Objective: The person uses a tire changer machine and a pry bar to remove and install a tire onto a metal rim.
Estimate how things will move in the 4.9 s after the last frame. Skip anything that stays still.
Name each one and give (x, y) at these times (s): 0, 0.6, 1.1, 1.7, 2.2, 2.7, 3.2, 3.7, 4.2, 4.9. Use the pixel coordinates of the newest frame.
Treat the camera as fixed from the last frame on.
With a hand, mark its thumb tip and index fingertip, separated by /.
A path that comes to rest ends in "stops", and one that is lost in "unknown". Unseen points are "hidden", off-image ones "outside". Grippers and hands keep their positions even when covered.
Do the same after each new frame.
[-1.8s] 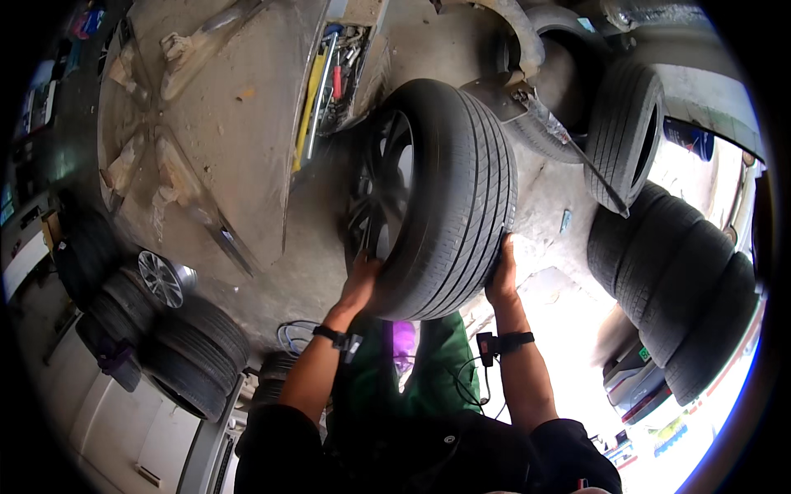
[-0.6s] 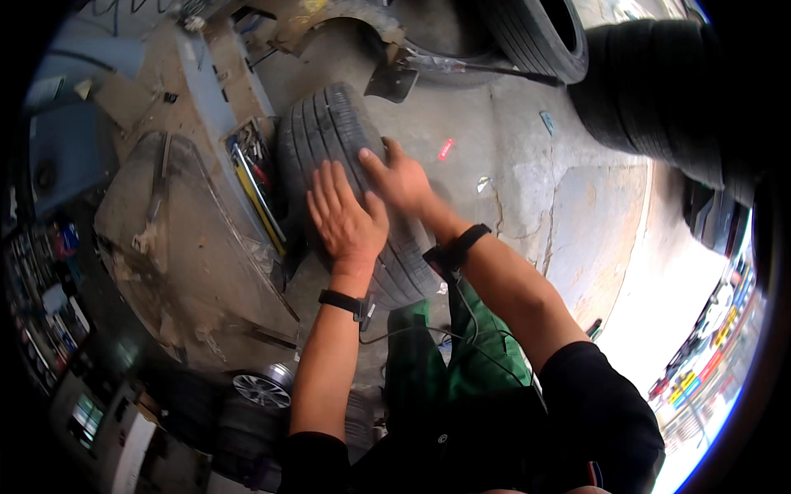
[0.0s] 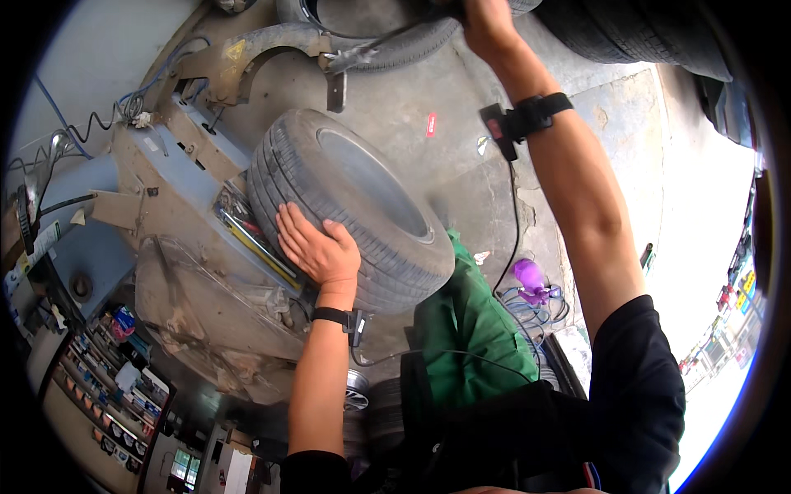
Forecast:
car wheel with black tire and alloy rim: (350, 210) (351, 209) (348, 211) (351, 210) (351, 210) (348, 216) (343, 234) (341, 235) (343, 222) (344, 221)
bead breaker arm with blade and lever handle: (334, 64) (326, 80) (325, 80) (326, 81) (323, 82) (315, 101) (285, 80) (280, 77) (307, 118) (322, 77)
left hand: (327, 222)/(290, 203) (332, 219)/(297, 200) (337, 222)/(302, 202) (337, 222)/(302, 200) (336, 226)/(302, 205) (332, 238)/(299, 216) (326, 254)/(296, 230) (327, 251)/(298, 227) (330, 251)/(300, 226) (340, 264)/(311, 238)
right hand: outside outside/(314, 15) outside/(312, 14) (312, 0)/(312, 19) (296, 5)/(296, 18) (284, 35)/(292, 58) (250, 123)/(274, 130) (250, 128)/(279, 139) (266, 70)/(294, 80) outside

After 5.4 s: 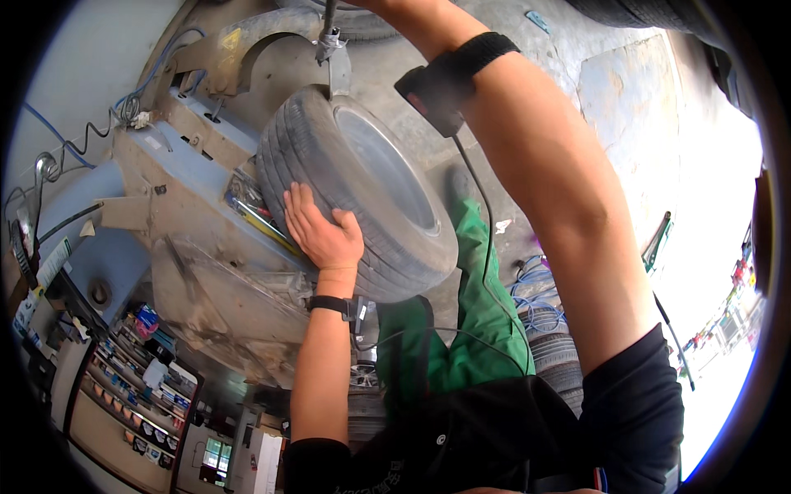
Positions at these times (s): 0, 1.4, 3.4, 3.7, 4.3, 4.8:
bead breaker arm with blade and lever handle: (330, 47) (318, 68) (303, 113) stops
left hand: (334, 209)/(304, 184) (320, 204)/(291, 178) (320, 213)/(297, 188) (316, 210)/(298, 186) (305, 211)/(290, 186) (306, 210)/(291, 185)
right hand: outside outside/(286, 19) (285, 43)/(258, 89) (371, 59)/(334, 84) (432, 222)/(429, 231) (423, 225)/(423, 236)

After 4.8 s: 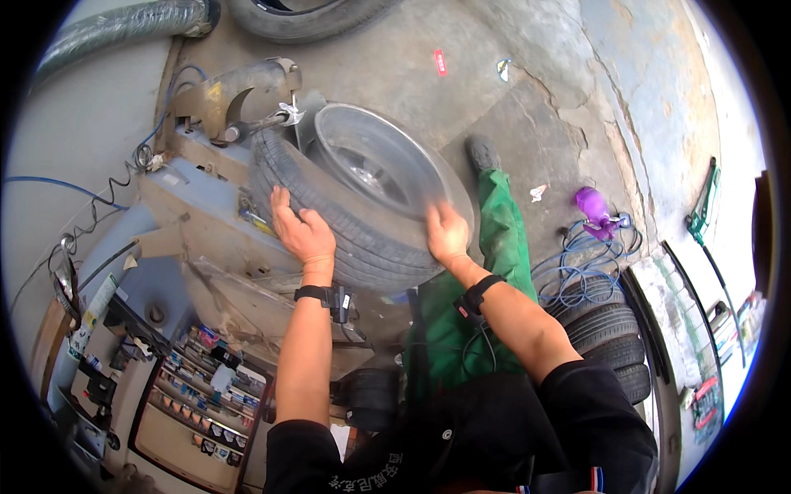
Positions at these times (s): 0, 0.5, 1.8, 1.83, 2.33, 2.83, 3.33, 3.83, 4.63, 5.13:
car wheel with black tire and alloy rim: (362, 194) (347, 200) (374, 243) (377, 249) (437, 298) (467, 292) (495, 261) (508, 261) (521, 242) (482, 390)
bead breaker arm with blade and lever handle: (290, 114) (246, 83) (304, 77) stops
left hand: (302, 210)/(285, 189) (310, 208)/(290, 187) (424, 271)/(399, 259) (432, 275)/(408, 264) (488, 321)/(475, 317) (479, 300)/(473, 293) (531, 299)/(515, 294) (529, 293)/(533, 293) (534, 261)/(541, 249) (526, 387)/(525, 379)
right hand: (431, 207)/(435, 218) (227, 112)/(235, 76) (375, 198)/(370, 182) (366, 211)/(360, 195) (441, 291)/(415, 282) (481, 275)/(473, 275) (474, 233)/(457, 213) (490, 247)/(484, 232) (515, 247)/(513, 221) (500, 408)/(491, 391)

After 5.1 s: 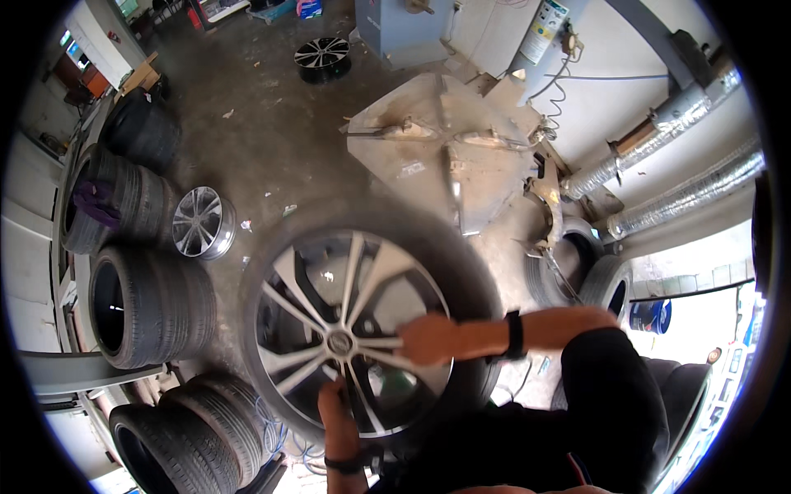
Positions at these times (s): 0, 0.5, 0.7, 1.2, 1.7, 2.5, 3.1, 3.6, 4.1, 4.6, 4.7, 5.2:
car wheel with black tire and alloy rim: (365, 331) (437, 96) (449, 91) (454, 124) (449, 117) (455, 131) (455, 122) (454, 117) (451, 112) stops
left hand: (336, 381)/(345, 377) (402, 142)/(416, 137) (425, 122)/(437, 122) (468, 147)/(466, 159) (455, 138)/(450, 148) (178, 160)/(187, 167) (172, 165)/(178, 168) (195, 133)/(203, 142) (195, 131)/(203, 141) (197, 144)/(204, 154) stops
right hand: (398, 355)/(410, 341) (475, 100)/(488, 95) (483, 82)/(495, 84) (509, 128)/(507, 126) (513, 126)/(516, 117) (479, 165)/(511, 160) (482, 164)/(499, 164) (490, 167)/(497, 175) (481, 165)/(483, 175) (463, 175)/(469, 178) (464, 176)/(470, 178) (457, 176)/(464, 177)

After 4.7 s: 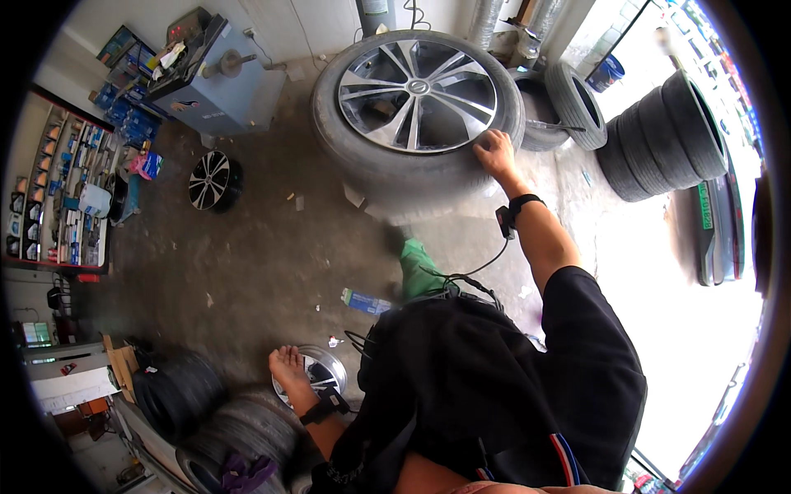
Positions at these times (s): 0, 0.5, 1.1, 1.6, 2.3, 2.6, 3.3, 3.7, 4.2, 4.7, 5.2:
left hand: (272, 349)/(282, 346) (274, 347)/(284, 344) (279, 343)/(289, 340) (292, 247)/(300, 250) (334, 154)/(318, 167) (334, 157)/(315, 169) (330, 167)/(307, 178) (330, 165)/(310, 179) (327, 147)/(308, 168) (335, 160)/(308, 178) (356, 184)/(326, 195)
right hand: (478, 146)/(482, 143) (476, 150)/(479, 147) (475, 154)/(479, 150) (476, 158)/(479, 155) (504, 152)/(511, 143) (504, 151)/(507, 144) (500, 82)/(518, 84) (492, 82)/(510, 86) (494, 118)/(526, 117) (489, 118)/(519, 118) (500, 133)/(508, 149)

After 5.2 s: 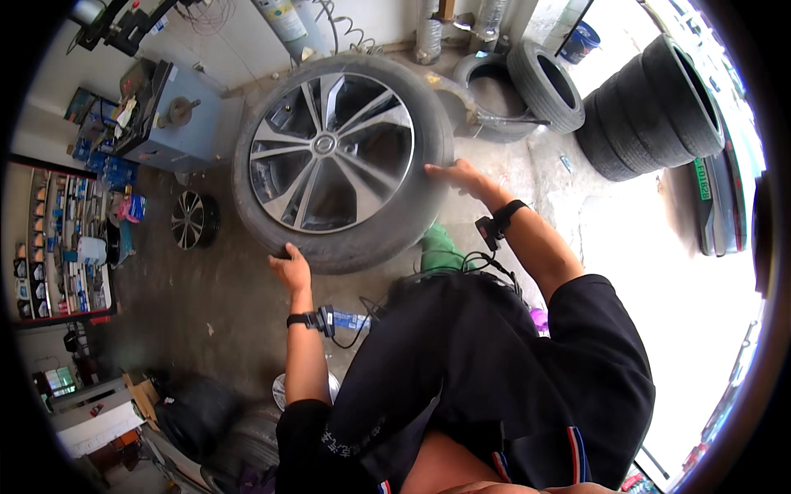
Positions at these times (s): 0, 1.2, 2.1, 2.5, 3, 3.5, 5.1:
tire changer swing arm with mounting head: hidden outside outside outside (407, 1) (397, 6) (386, 56)
left hand: (289, 243)/(268, 255) (284, 251)/(260, 240) (414, 240)/(405, 210) (442, 221)/(437, 184) (452, 165)/(427, 129) (454, 170)/(432, 147) (442, 206)/(424, 177)
right hand: (427, 168)/(446, 176) outside outside outside outside outside outside

